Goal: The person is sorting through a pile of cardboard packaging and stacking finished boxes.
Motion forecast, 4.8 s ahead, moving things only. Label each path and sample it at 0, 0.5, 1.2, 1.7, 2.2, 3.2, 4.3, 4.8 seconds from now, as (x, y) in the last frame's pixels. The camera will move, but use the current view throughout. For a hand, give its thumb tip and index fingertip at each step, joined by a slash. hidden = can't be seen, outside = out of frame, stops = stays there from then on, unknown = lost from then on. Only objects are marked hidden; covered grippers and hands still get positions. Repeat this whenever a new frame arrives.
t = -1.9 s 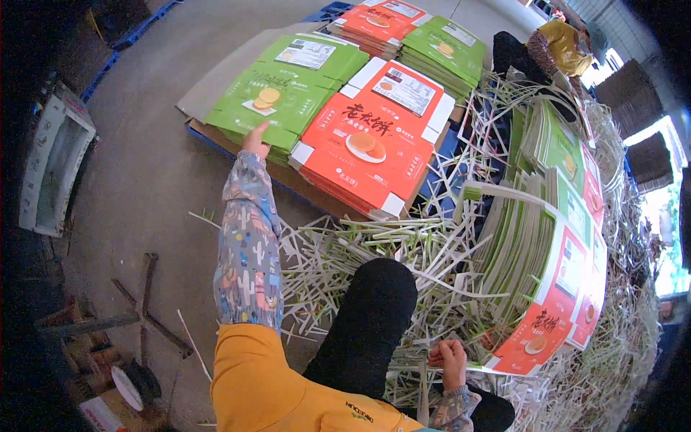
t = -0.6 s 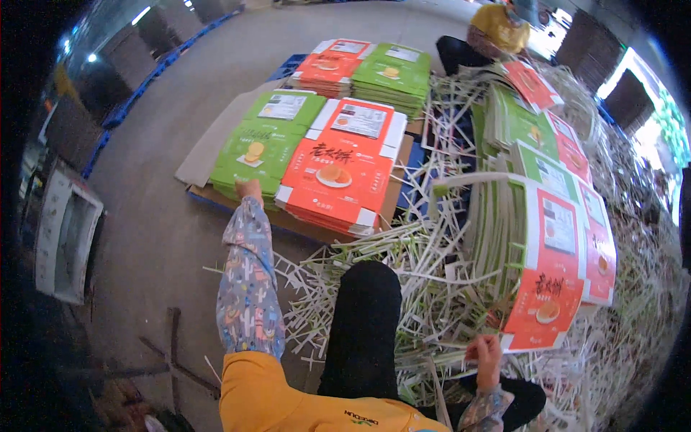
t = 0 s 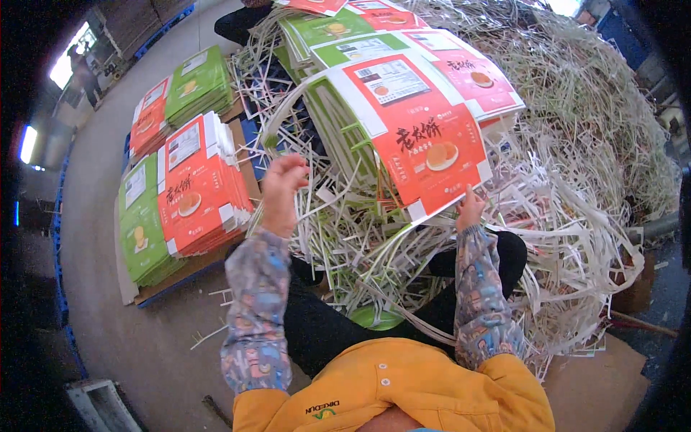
red flat box blanks: (415, 127) (407, 128) (395, 142) (409, 139) (413, 135) (379, 132) (406, 141) (414, 146)
red and white edge trim strips: (443, 208) (447, 212) (418, 234) (441, 230) (450, 227) (426, 214) (515, 211) hidden
long white and green trim strips: (297, 92) (291, 87) (297, 77) (289, 91) (292, 96) (277, 94) (303, 81) (293, 91)
left hand: (299, 170)/(298, 160) (379, 185)/(378, 181) (382, 195)/(381, 185) (399, 195)/(397, 186) (404, 190)/(403, 182) (370, 184)/(367, 171) (364, 184)/(364, 170) (398, 199)/(398, 186)
right hand: (471, 186)/(470, 190) (466, 192)/(463, 186) (490, 198)/(487, 196) (486, 213)/(481, 206) (469, 214)/(462, 211) (481, 172)/(475, 175) (525, 169)/(524, 169) (457, 234)/(450, 217)

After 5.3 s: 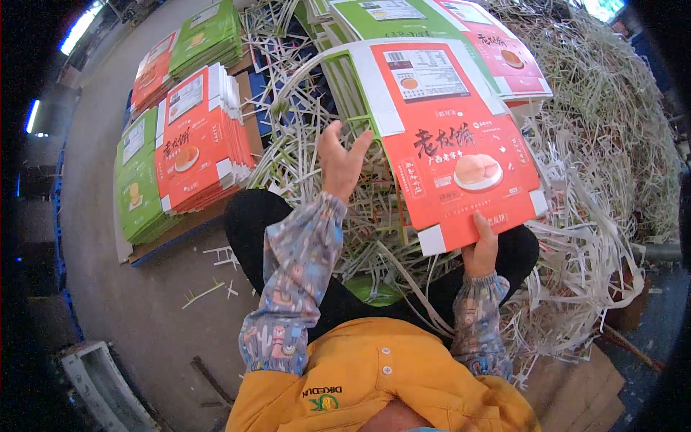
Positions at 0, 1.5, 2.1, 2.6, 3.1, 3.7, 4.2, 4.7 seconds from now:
red flat box blanks: (448, 135) (491, 168) (473, 177) (434, 154) (409, 156) (400, 159) (370, 166) (238, 174)
long white and green trim strips: (308, 67) (302, 136) (235, 33) (342, 57) (343, 49) (354, 48) (408, 68) (449, 67)
left hand: (366, 134)/(344, 127) (370, 100)/(358, 80) outside (381, 176)/(380, 173) (366, 187)/(369, 175) (352, 190)/(356, 180) (296, 185)/(305, 170) (150, 215)/(162, 179)
right hand: (478, 214)/(479, 202) (543, 250)/(545, 229) (542, 267)/(543, 230) (460, 244)/(458, 230) (443, 257)/(433, 251) (469, 142)/(466, 149) (535, 129)/(538, 129) (595, 129)/(598, 119)

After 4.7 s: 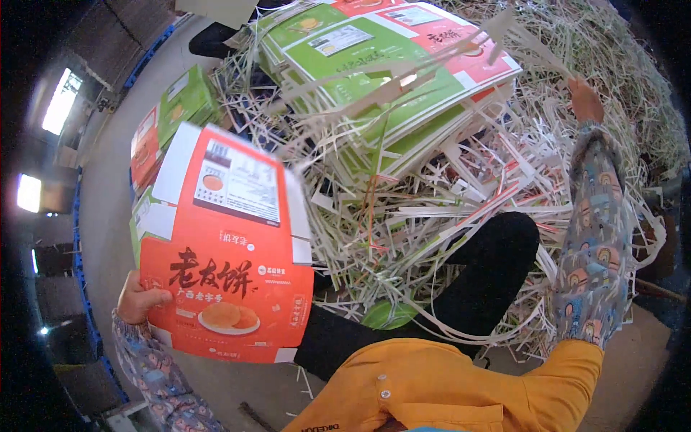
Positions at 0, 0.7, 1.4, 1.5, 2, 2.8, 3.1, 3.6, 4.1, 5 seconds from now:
red flat box blanks: (229, 248) (199, 152) (371, 81) (361, 76) (354, 89) (129, 203) (179, 214) (183, 215) (189, 211) (189, 211)
long white and green trim strips: (405, 78) (404, 148) (404, 148) (404, 148) (404, 148) (404, 148) (404, 148) (404, 148) (413, 161) (400, 252)
left hand: (166, 298)/(169, 267) (148, 204)/(154, 183) (282, 81)/(270, 42) (255, 101)/(207, 67) (290, 152)/(289, 138) (161, 248)/(164, 245) (199, 248)/(195, 246) (200, 248)/(196, 250) (201, 272)/(195, 285) (322, 173)/(326, 164)
right hand: (563, 88)/(563, 77) (512, 95)/(519, 72) (385, 45)/(384, 22) (390, 44)/(391, 21) (385, 47)/(393, 29) (300, 178)/(285, 172) (369, 218)/(365, 209) (389, 222)/(386, 214) (407, 162)/(413, 137) (411, 233)/(410, 225)

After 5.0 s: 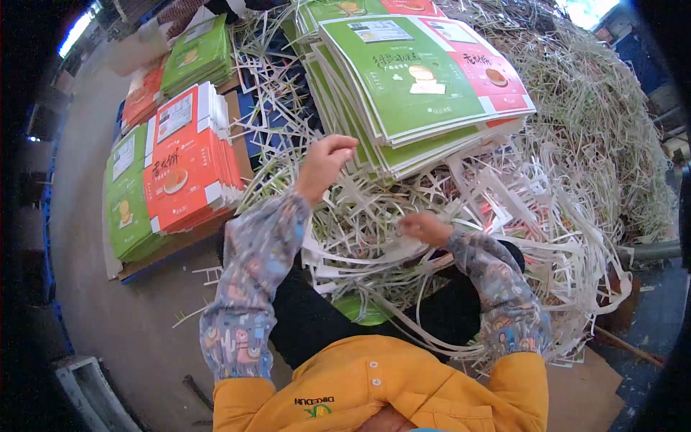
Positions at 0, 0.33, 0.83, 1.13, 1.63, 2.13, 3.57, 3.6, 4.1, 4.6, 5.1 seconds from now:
green and red printed sheets: (437, 67) (437, 67) (438, 71) (439, 70) (439, 68) (440, 106) (432, 122) (429, 123) (426, 127) stops
long white and green trim strips: (394, 251) (404, 241) (404, 241) (404, 241) (404, 241) (404, 241) hidden hidden hidden hidden hidden
left hand: (349, 150)/(354, 143) (389, 143)/(391, 135) (388, 141)/(388, 135) (388, 137)/(388, 131) (389, 131)/(392, 124) (312, 93)/(312, 93) (407, 199)/(406, 193) (406, 199)/(404, 192) (400, 208)/(396, 198) (398, 204)/(395, 193) (392, 205)/(391, 196)
right hand: (410, 235)/(410, 227) (428, 153)/(424, 152) (429, 143)/(424, 142) (434, 133)/(425, 135) (429, 118)/(421, 122) (466, 207)/(460, 197) (428, 218)/(422, 213) (432, 218)/(423, 211) (446, 206)/(436, 206) (452, 210)/(441, 211) (450, 214)/(440, 217)

